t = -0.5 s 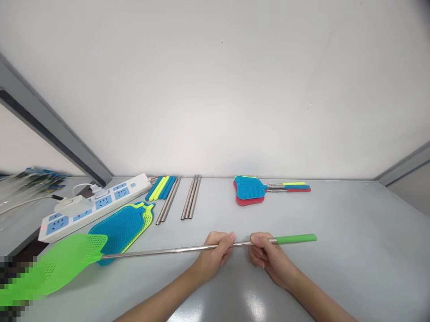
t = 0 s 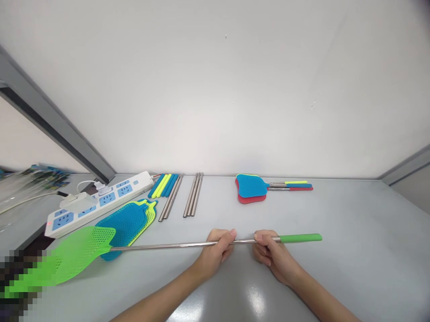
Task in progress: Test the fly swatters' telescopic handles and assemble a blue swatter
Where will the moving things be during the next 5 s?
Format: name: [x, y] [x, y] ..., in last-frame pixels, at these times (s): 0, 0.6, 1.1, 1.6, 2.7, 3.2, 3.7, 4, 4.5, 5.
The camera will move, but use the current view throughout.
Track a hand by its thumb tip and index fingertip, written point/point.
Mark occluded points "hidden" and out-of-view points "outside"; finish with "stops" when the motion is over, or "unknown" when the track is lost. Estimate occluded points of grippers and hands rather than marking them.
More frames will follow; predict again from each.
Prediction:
green telescopic fly swatter: [189, 244] [189, 243] [191, 244] [193, 243] [198, 242] [198, 243] [195, 248] [189, 254] [188, 257] [190, 246]
left hand: [234, 231]/[222, 255] [235, 228]/[223, 253] [236, 228]/[224, 253] [237, 227]/[225, 253] [232, 226]/[223, 252] [233, 226]/[222, 251] [241, 235]/[227, 251] [247, 246]/[230, 256] [247, 244]/[234, 267] [242, 239]/[228, 260]
right hand: [255, 237]/[269, 252] [259, 234]/[273, 249] [261, 233]/[274, 249] [261, 232]/[273, 249] [269, 232]/[282, 247] [271, 231]/[284, 245] [267, 230]/[278, 248] [257, 244]/[265, 263] [254, 246]/[266, 264] [261, 240]/[278, 257]

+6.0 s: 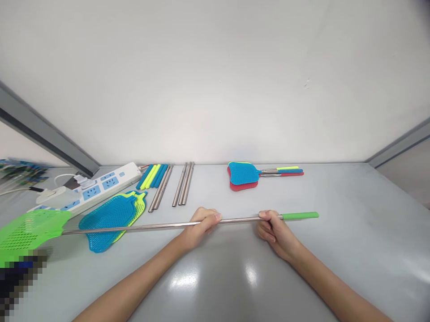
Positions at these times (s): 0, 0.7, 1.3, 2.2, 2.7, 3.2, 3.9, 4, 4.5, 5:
green telescopic fly swatter: [180, 224] [179, 226] [177, 225] [178, 234] [179, 233] [180, 232] [185, 237] [184, 237] [192, 241] [191, 242]
left hand: [219, 214]/[208, 233] [218, 213]/[207, 231] [215, 212]/[205, 232] [223, 219]/[210, 236] [218, 218]/[205, 235] [217, 217]/[204, 235] [219, 220]/[206, 236] [219, 219]/[207, 236] [225, 227]/[213, 240] [229, 231]/[216, 245]
right hand: [260, 215]/[274, 228] [260, 212]/[273, 228] [254, 215]/[265, 231] [252, 217]/[265, 231] [257, 213]/[270, 227] [261, 211]/[274, 224] [262, 210]/[272, 228] [262, 210]/[272, 228] [249, 222]/[241, 224] [244, 230]/[238, 234]

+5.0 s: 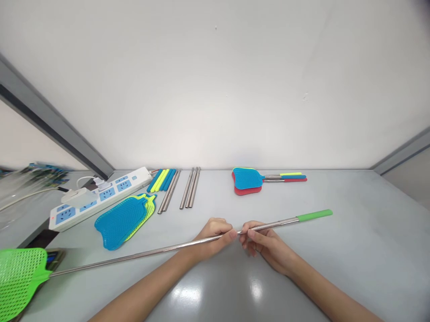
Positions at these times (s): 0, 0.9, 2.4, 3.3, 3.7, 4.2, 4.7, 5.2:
green telescopic fly swatter: [200, 241] [231, 209] [253, 214] [264, 214] [264, 214] [266, 214] [272, 219] [274, 221]
left hand: [235, 232]/[223, 245] [205, 201]/[206, 219] [205, 202]/[213, 224] [212, 204]/[216, 223] [213, 204]/[218, 223] [215, 204]/[219, 222] [224, 211]/[225, 234] [226, 215]/[225, 241]
right hand: [250, 231]/[244, 235] [291, 194]/[288, 196] [268, 208]/[260, 209] [270, 210]/[263, 213] [270, 210]/[262, 211] [270, 209]/[263, 210] [268, 214]/[261, 218] [262, 219]/[253, 221]

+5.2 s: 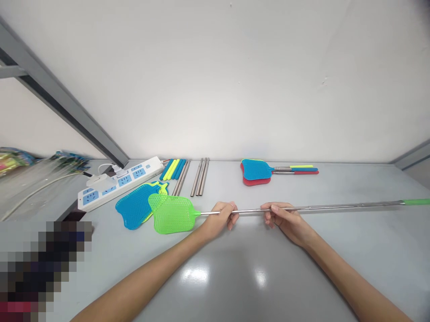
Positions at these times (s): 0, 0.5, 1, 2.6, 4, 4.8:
green telescopic fly swatter: [284, 209] [283, 212] [274, 207] [262, 203] stops
left hand: [235, 202]/[234, 225] [237, 206]/[235, 227] [230, 203]/[230, 224] [224, 197]/[224, 217] [231, 203]/[230, 227] [227, 200]/[224, 219]
right hand: [271, 207]/[262, 209] [261, 209]/[261, 213] [253, 198]/[253, 220] [242, 198]/[249, 220] [240, 202]/[245, 231] [246, 194]/[249, 214]

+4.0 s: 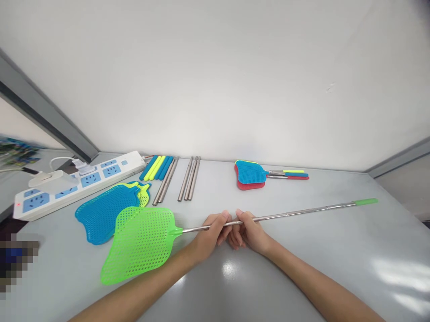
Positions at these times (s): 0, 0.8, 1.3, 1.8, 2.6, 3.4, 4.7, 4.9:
left hand: [226, 212]/[225, 240] [222, 208]/[218, 231] [225, 208]/[224, 235] unknown
right hand: [237, 210]/[242, 244] [244, 202]/[247, 225] [245, 203]/[247, 230] [241, 206]/[240, 233] [246, 201]/[246, 223] [247, 201]/[246, 223] [249, 198]/[250, 221] [248, 199]/[250, 223]

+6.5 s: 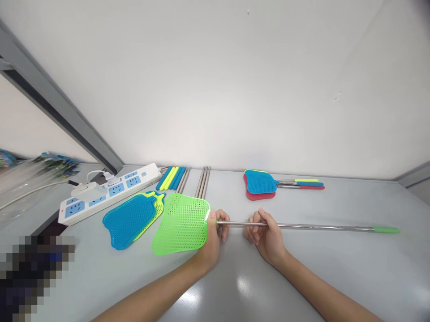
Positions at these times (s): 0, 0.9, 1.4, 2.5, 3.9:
left hand: [214, 211]/[228, 229] [213, 210]/[225, 229] [213, 210]/[225, 228] [214, 208]/[223, 225] [213, 208]/[217, 196]

